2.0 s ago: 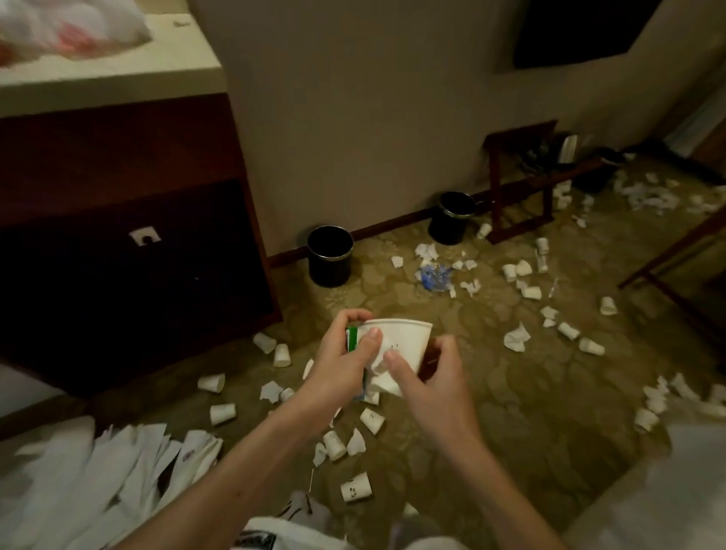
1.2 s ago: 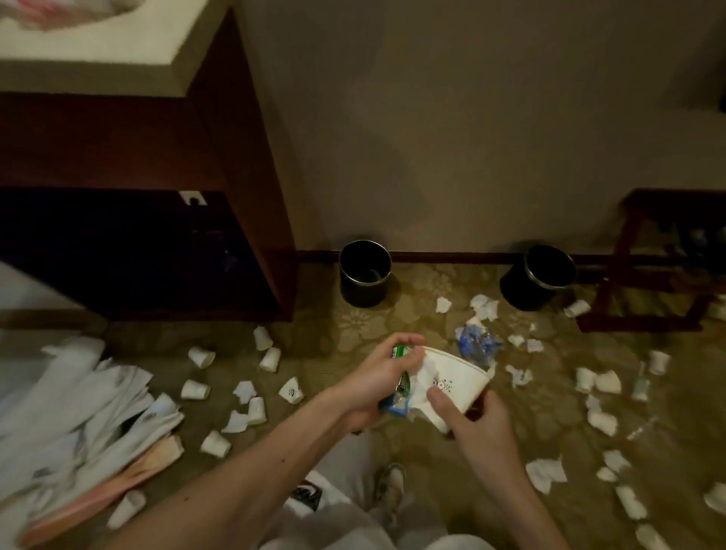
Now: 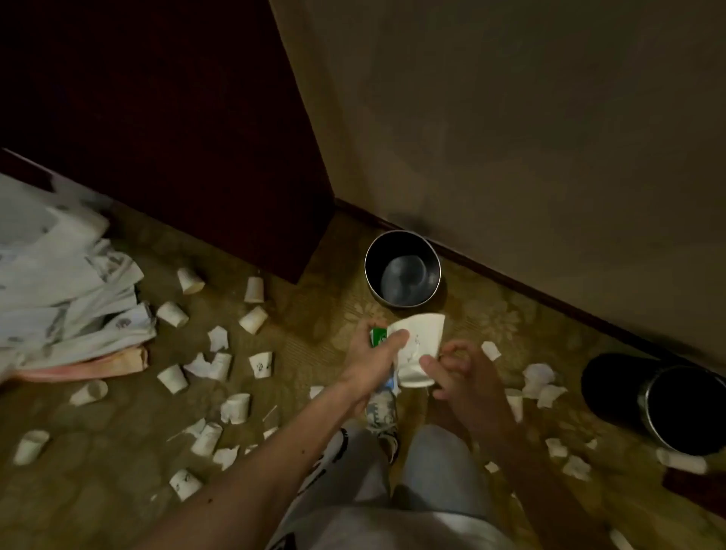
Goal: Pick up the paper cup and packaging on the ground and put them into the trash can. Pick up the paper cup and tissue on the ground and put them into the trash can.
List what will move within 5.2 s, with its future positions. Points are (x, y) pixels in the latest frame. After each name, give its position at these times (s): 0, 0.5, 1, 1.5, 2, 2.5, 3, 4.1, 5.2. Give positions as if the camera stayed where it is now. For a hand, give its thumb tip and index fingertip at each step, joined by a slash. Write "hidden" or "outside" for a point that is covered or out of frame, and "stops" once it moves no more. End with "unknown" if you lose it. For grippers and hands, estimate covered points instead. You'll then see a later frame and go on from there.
flattened paper cup with green-blue packaging: (413, 349) (414, 269) (410, 283) (380, 282) hidden hidden hidden hidden hidden
smiley paper cup: (316, 392) (316, 392) (316, 392) (316, 392) (316, 392) (316, 392) (308, 423) (322, 380) (283, 393)
red candy wrapper: hidden hidden (300, 422) (300, 422) (300, 422) (300, 422) (300, 422) (308, 403) hidden
left hand: (404, 332)/(392, 328) (396, 271)/(401, 272) (409, 280)/(406, 279) (381, 299)/(375, 307) (296, 440)/(292, 425) (307, 438)/(302, 432) (304, 427)/(309, 430) (308, 400)/(305, 389) (268, 407)/(268, 412)
right hand: (420, 360)/(435, 355) (419, 287)/(419, 279) (409, 274)/(409, 282) (394, 314)/(395, 308) (315, 432)/(324, 419) (313, 430)/(323, 419) (306, 430)/(308, 423) (314, 387)/(317, 386) (278, 396)/(278, 401)

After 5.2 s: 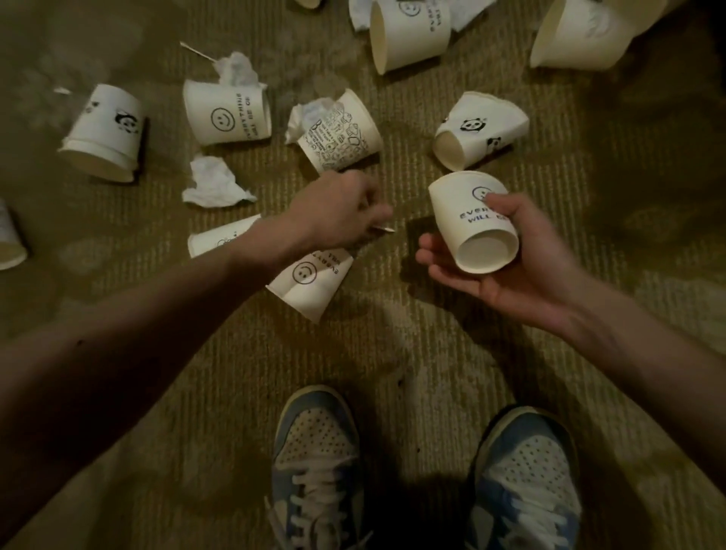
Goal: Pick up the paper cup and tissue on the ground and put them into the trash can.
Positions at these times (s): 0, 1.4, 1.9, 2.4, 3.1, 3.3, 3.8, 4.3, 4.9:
smiley paper cup: (474, 220) (392, 173) (389, 172) (386, 173) (386, 138) (388, 136) (400, 143) (406, 147) (415, 127)
crumpled white tissue: (216, 185) (216, 185) (233, 194) (226, 186) (185, 33) (206, 31) (255, 27) hidden hidden
crumpled white tissue: (238, 70) (238, 70) (238, 70) (238, 70) (238, 70) (243, 62) (292, 65) (320, 98) hidden
crumpled white tissue: (307, 117) (307, 117) (307, 117) (307, 117) (307, 117) (307, 117) (307, 117) (335, 116) (333, 81)
left hand: (392, 209)/(379, 215) (229, 189)/(215, 182) (248, 207)/(227, 195) (253, 208)/(242, 181) (219, 29)/(195, 17) (261, 67)/(239, 51) (281, 25)/(281, 50) (340, 111)/(319, 119) (351, 67)/(330, 57)
right hand: (481, 204)/(436, 221) (389, 157)/(357, 176) (385, 158)/(355, 180) (383, 154)/(353, 176) (391, 122)/(350, 142) (392, 120)/(352, 140) (405, 126)/(365, 143) (411, 134)/(373, 150) (410, 110)/(387, 133)

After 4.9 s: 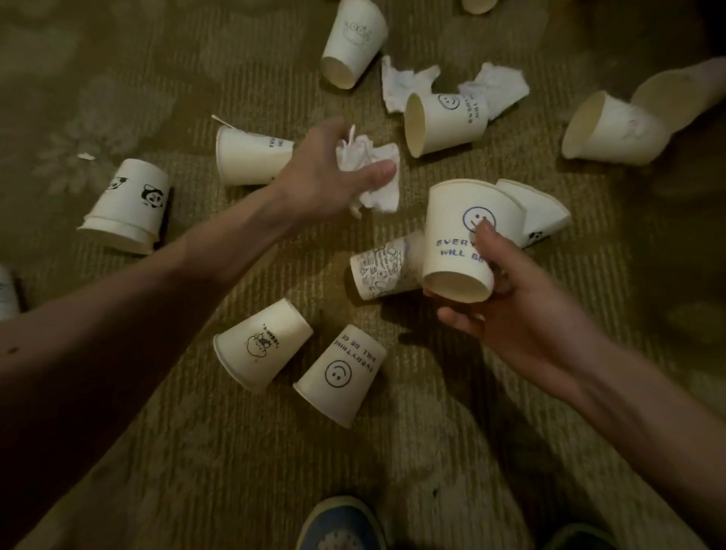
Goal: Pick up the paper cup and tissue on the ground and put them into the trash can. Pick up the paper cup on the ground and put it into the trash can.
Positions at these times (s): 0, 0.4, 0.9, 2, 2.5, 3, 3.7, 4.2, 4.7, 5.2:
smiley paper cup: (470, 238) outside hidden hidden hidden hidden hidden hidden hidden hidden
crumpled white tissue: (374, 176) (673, 122) hidden hidden hidden hidden hidden hidden hidden hidden
doodle-print paper cup with letter B: (389, 268) (389, 268) (389, 268) (389, 268) (389, 268) (408, 293) (430, 306) (418, 353) (448, 372) (365, 355)
smiley paper cup: (341, 374) (341, 374) (341, 374) (341, 374) (341, 374) (341, 374) (352, 380) (360, 384) (362, 367) (220, 383)
left hand: (395, 165)/(371, 150) outside/(675, 106) unknown
right hand: (473, 232)/(435, 237) outside/(672, 206) unknown

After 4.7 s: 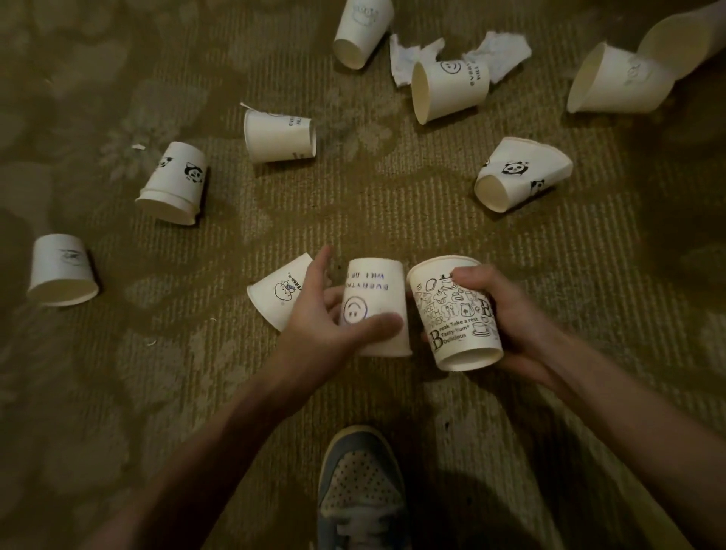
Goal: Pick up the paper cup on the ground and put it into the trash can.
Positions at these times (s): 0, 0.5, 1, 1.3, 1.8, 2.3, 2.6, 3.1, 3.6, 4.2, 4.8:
doodle-print paper cup with letter B: (456, 313) (368, 303) (372, 305) (506, 273) hidden hidden hidden hidden hidden hidden hidden
smiley paper cup: (375, 306) (252, 318) (291, 302) (398, 266) hidden hidden outside hidden hidden hidden hidden
paper cup with small cartoon figure: (280, 291) (280, 291) (326, 283) (432, 252) outside hidden hidden hidden hidden hidden hidden
crushed panda paper cup: (522, 174) (522, 174) (522, 174) (522, 174) (522, 174) (522, 174) (522, 174) (522, 174) (522, 174) (528, 174) (629, 161)
left hand: (394, 326)/(337, 243) (258, 289)/(265, 288) (295, 263)/(304, 271) (428, 214)/(429, 237) unknown
right hand: (450, 290)/(414, 285) (364, 278)/(344, 267) (364, 281)/(351, 265) (478, 242)/(466, 228) unknown

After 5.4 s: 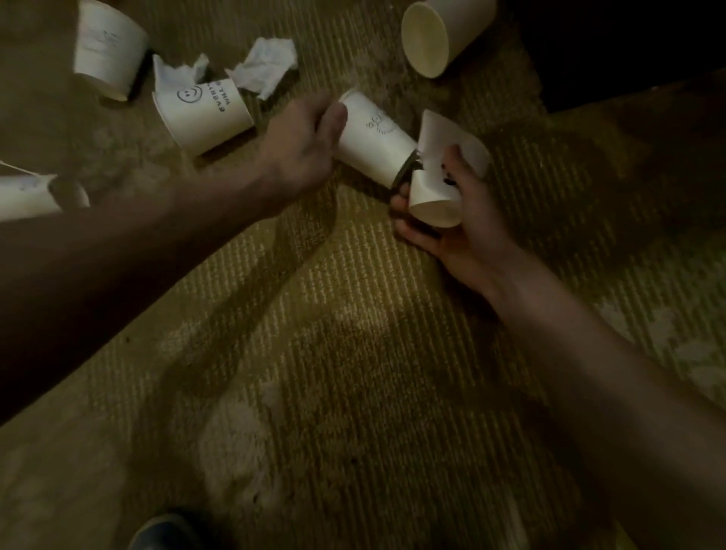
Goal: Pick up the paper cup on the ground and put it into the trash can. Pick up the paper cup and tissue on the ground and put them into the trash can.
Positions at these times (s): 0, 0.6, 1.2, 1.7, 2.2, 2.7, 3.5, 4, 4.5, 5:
crushed panda paper cup: (447, 170) (370, 187) (319, 198) (343, 185) hidden hidden hidden hidden hidden hidden
paper cup with frog drawing: (374, 138) (306, 192) (252, 192) (272, 180) hidden hidden hidden hidden hidden hidden
smiley paper cup: (204, 115) (204, 115) (207, 115) (228, 147) outside hidden hidden hidden hidden hidden
left hand: (343, 101)/(352, 118) (282, 126)/(299, 171) (154, 106)/(192, 117) (228, 131)/(246, 142) unknown
right hand: (441, 150)/(414, 168) (353, 167)/(328, 176) (296, 185)/(290, 184) (322, 167)/(303, 168) unknown

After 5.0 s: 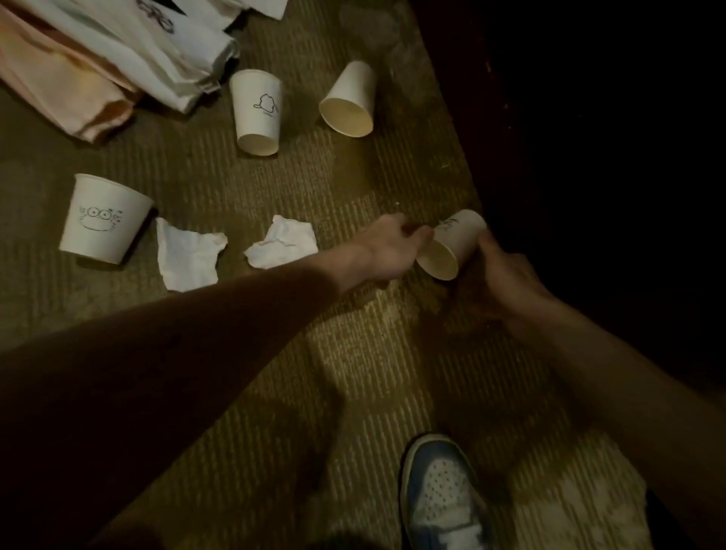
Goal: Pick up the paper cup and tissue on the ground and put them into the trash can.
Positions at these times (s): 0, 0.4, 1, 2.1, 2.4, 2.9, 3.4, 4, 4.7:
paper cup with blue puppy cartoon: (451, 244) (406, 225) (162, 339) (60, 394) outside outside outside (43, 336) (168, 286)
smiley paper cup: outside outside outside (37, 403) outside outside outside (15, 341) (123, 294)
panda paper cup with nested cup: outside outside outside outside outside outside outside (49, 423) (41, 355)
left hand: (428, 224)/(415, 230) (399, 210)/(374, 232) (157, 301)/(166, 324) outside outside outside outside (0, 411)/(9, 419) outside
right hand: (480, 227)/(481, 253) (394, 230)/(422, 220) (100, 392)/(127, 303) outside/(10, 407) outside outside outside outside (95, 297)/(123, 285)

